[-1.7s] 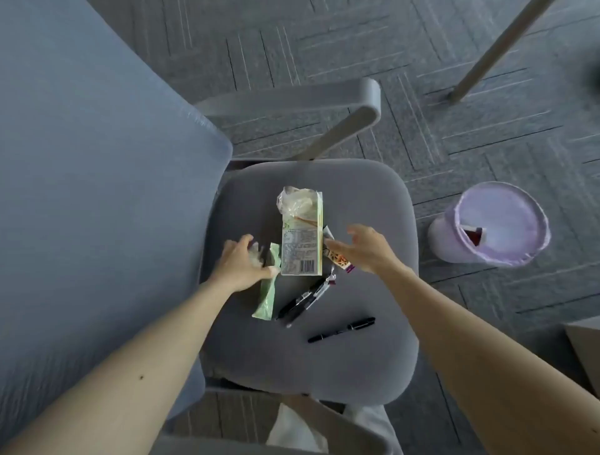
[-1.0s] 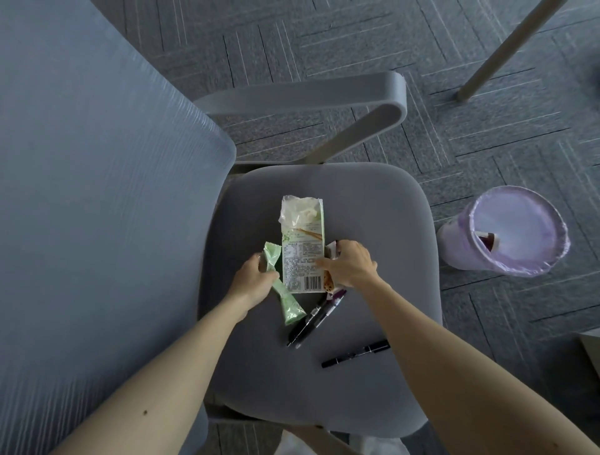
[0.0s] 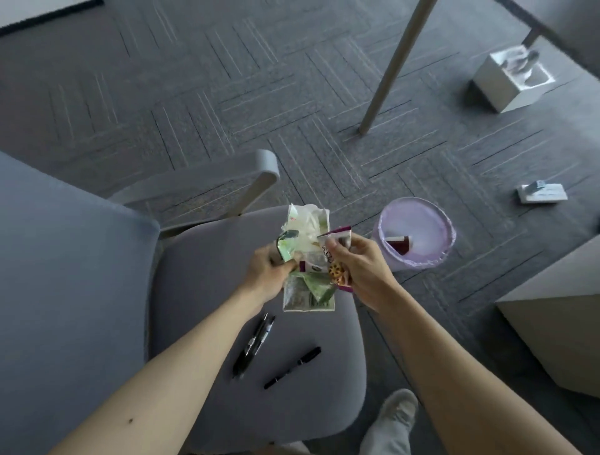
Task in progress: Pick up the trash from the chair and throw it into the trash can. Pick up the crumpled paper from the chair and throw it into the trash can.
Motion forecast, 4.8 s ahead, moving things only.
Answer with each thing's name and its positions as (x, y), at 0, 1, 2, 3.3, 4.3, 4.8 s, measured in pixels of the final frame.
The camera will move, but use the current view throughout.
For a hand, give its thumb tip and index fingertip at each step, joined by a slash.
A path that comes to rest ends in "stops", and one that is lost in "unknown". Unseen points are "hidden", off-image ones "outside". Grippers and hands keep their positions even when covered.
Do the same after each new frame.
green wrapper: (304, 269) (461, 199) (405, 220) hidden hidden hidden
pale green snack box: (308, 258) (491, 228) (413, 229) hidden hidden hidden
small red snack packet: (339, 259) (509, 222) (423, 236) hidden hidden hidden
left hand: (301, 257)/(300, 259) (452, 199)/(458, 203) (404, 239)/(399, 226) unknown
right hand: (324, 241)/(321, 247) (507, 216)/(510, 216) (418, 241)/(423, 234) unknown

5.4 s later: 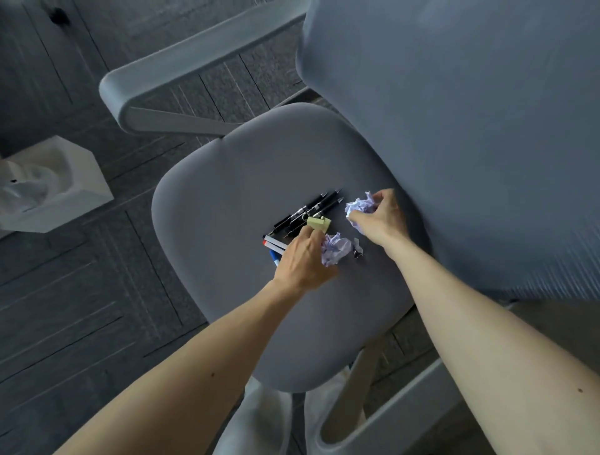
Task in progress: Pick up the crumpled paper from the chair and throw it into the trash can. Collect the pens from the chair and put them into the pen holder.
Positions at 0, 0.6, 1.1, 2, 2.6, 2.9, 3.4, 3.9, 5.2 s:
crumpled paper ball: (335, 249) (286, 231) (285, 239) (92, 300) outside outside outside outside outside
crumpled paper ball: (362, 209) (369, 234) (355, 236) (128, 246) outside outside outside outside outside
left hand: (331, 267)/(322, 246) (287, 236)/(293, 222) (287, 241)/(300, 227) outside/(20, 310) outside unknown
right hand: (352, 217)/(370, 203) (350, 241)/(364, 241) (347, 239)/(348, 242) outside/(56, 256) unknown

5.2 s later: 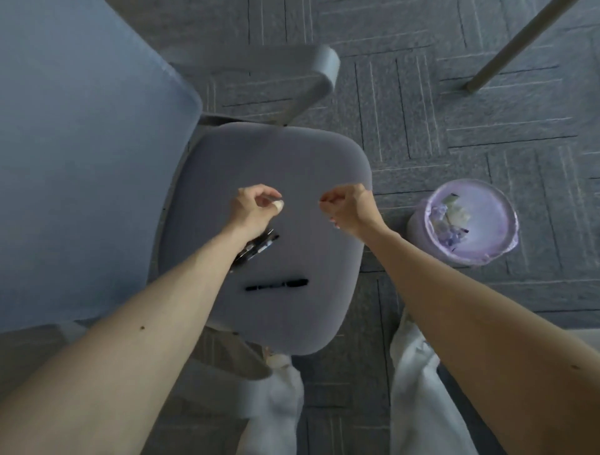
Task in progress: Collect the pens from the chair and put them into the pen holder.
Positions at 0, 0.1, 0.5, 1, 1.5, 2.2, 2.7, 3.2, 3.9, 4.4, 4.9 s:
pair of black pens: (255, 249) (255, 249) (256, 245) (257, 240) (305, 218) outside hidden hidden hidden hidden hidden
black marker pen: (277, 285) (277, 285) (274, 285) (296, 251) (324, 221) outside hidden hidden hidden outside outside
left hand: (282, 204)/(282, 200) (255, 221)/(251, 217) (252, 260)/(241, 242) (255, 254)/(249, 250) (319, 207)/(322, 220) unknown
right hand: (322, 203)/(320, 206) (300, 223)/(298, 226) (268, 293)/(274, 276) (293, 265)/(292, 258) (323, 208)/(316, 209) unknown

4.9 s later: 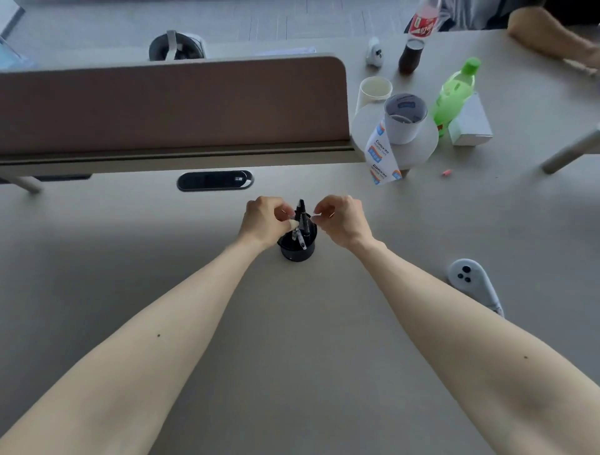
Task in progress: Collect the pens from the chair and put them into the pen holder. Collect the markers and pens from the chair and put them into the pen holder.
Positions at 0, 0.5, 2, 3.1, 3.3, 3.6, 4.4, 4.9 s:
left hand: (295, 224)/(292, 217) (521, 269)/(510, 264) outside outside outside outside outside outside
right hand: (318, 218)/(315, 215) (532, 273)/(525, 273) outside outside outside outside outside outside

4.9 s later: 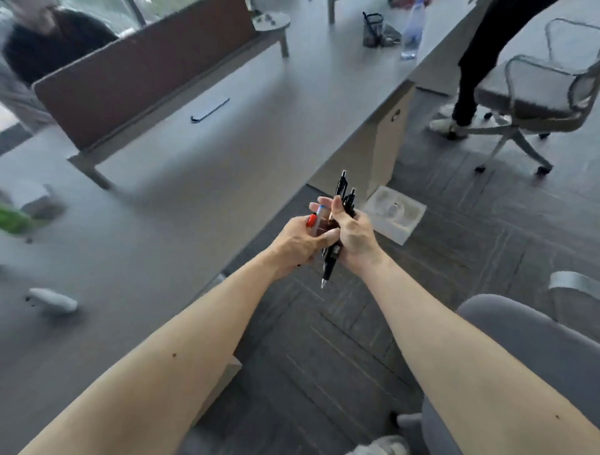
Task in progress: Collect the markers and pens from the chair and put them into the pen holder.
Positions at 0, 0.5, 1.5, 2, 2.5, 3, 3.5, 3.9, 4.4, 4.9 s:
blue and red markers: (315, 226) outside outside outside outside outside outside outside outside hidden
bunch of black pens: (337, 231) (2, 306) outside outside outside outside outside outside outside outside
left hand: (340, 229)/(331, 238) (15, 304)/outside outside outside outside outside outside outside outside outside
right hand: (333, 199)/(318, 206) outside outside outside outside outside outside outside outside outside

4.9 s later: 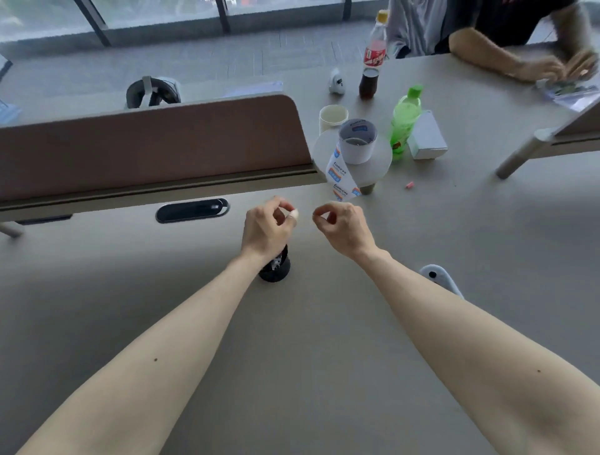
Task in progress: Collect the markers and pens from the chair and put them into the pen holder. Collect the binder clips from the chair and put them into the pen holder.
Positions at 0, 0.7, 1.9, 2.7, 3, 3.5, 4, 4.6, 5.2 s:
yellow and pink binder clips: hidden hidden outside outside outside outside outside outside (571, 406)
left hand: (294, 212)/(293, 214) outside outside outside outside outside outside outside (560, 392)/(554, 377)
right hand: (316, 217)/(314, 219) outside outside outside outside outside outside outside outside

